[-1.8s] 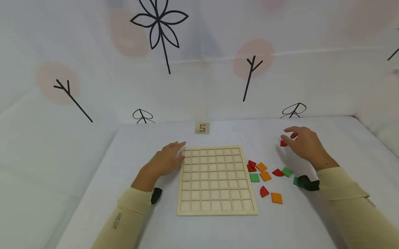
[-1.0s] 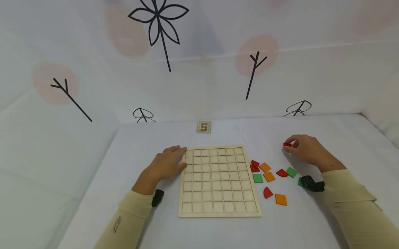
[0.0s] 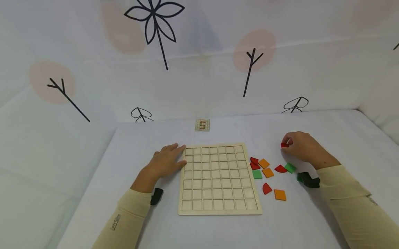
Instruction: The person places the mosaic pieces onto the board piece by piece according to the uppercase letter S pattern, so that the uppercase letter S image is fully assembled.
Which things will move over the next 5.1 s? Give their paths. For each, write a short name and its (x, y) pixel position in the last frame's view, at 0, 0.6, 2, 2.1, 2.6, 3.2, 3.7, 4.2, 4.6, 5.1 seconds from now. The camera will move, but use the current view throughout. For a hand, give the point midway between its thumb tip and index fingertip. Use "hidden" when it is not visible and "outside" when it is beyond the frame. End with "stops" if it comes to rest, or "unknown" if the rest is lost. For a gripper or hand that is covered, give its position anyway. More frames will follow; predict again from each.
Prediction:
red quarter-circle tile: (284, 145) (280, 144) (230, 144) (228, 144) (224, 156) stops
right hand: (289, 149) (284, 147) (235, 147) (233, 148) (229, 159) stops

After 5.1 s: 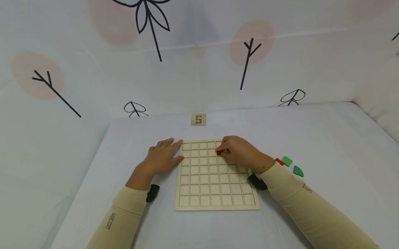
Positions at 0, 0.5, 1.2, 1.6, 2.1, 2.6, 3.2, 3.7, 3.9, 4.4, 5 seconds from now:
orange square tile: hidden hidden (261, 157) (261, 158) (260, 157) (260, 153) (237, 148) (221, 142) (215, 138) (210, 148) (212, 152)
right hand: (225, 155) (231, 148) (263, 154) (267, 159) (267, 159) (266, 156) (244, 151) (228, 144) (222, 141) (217, 151) (218, 154)

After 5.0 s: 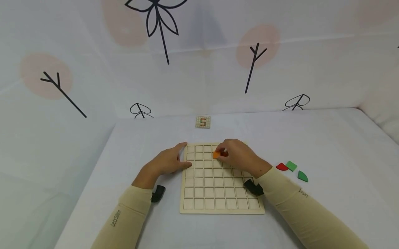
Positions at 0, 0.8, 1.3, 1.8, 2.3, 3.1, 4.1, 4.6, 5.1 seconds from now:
red quarter-circle tile: (255, 158) (255, 158) (255, 158) (255, 158) (255, 158) (255, 157) (254, 158) (243, 146) (224, 142)
right hand: (223, 157) (223, 158) (223, 158) (226, 149) (254, 138) (259, 159) (261, 160) (247, 147) (229, 142)

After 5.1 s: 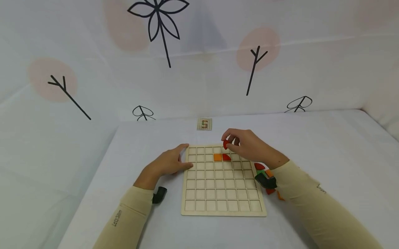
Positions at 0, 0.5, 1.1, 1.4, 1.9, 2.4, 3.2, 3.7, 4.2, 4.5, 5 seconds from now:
red quarter-circle tile: (226, 144) (210, 141) (208, 150) (208, 155) (209, 158) stops
right hand: (231, 144) (216, 142) (214, 151) (215, 155) (214, 157) (214, 159) (236, 151) (266, 158) (272, 172) (268, 178) (268, 179)

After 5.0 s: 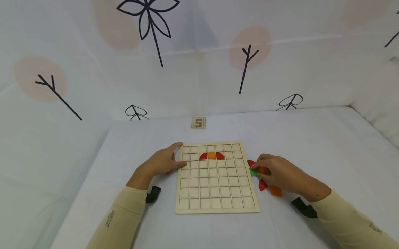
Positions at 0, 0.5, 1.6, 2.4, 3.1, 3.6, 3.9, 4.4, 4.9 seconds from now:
green square tile: (254, 172) (254, 172) (219, 163) (205, 165) stops
right hand: (261, 175) (260, 177) (224, 166) (209, 168) (209, 168) (209, 167) (209, 167) stops

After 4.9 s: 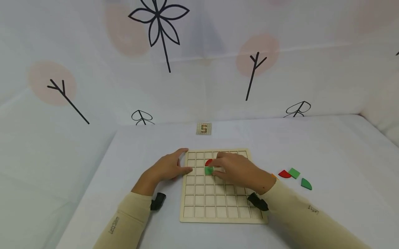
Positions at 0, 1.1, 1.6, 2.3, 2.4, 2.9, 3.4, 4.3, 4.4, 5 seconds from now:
green quarter-circle tile: (306, 184) (306, 184) (306, 184) (303, 179) (303, 179) (302, 177) (282, 172) (220, 163) (215, 164) (209, 178)
right hand: (218, 173) (297, 166) (307, 182) (306, 183) (306, 183) (304, 182) (285, 177) (224, 168) (220, 169) (213, 181)

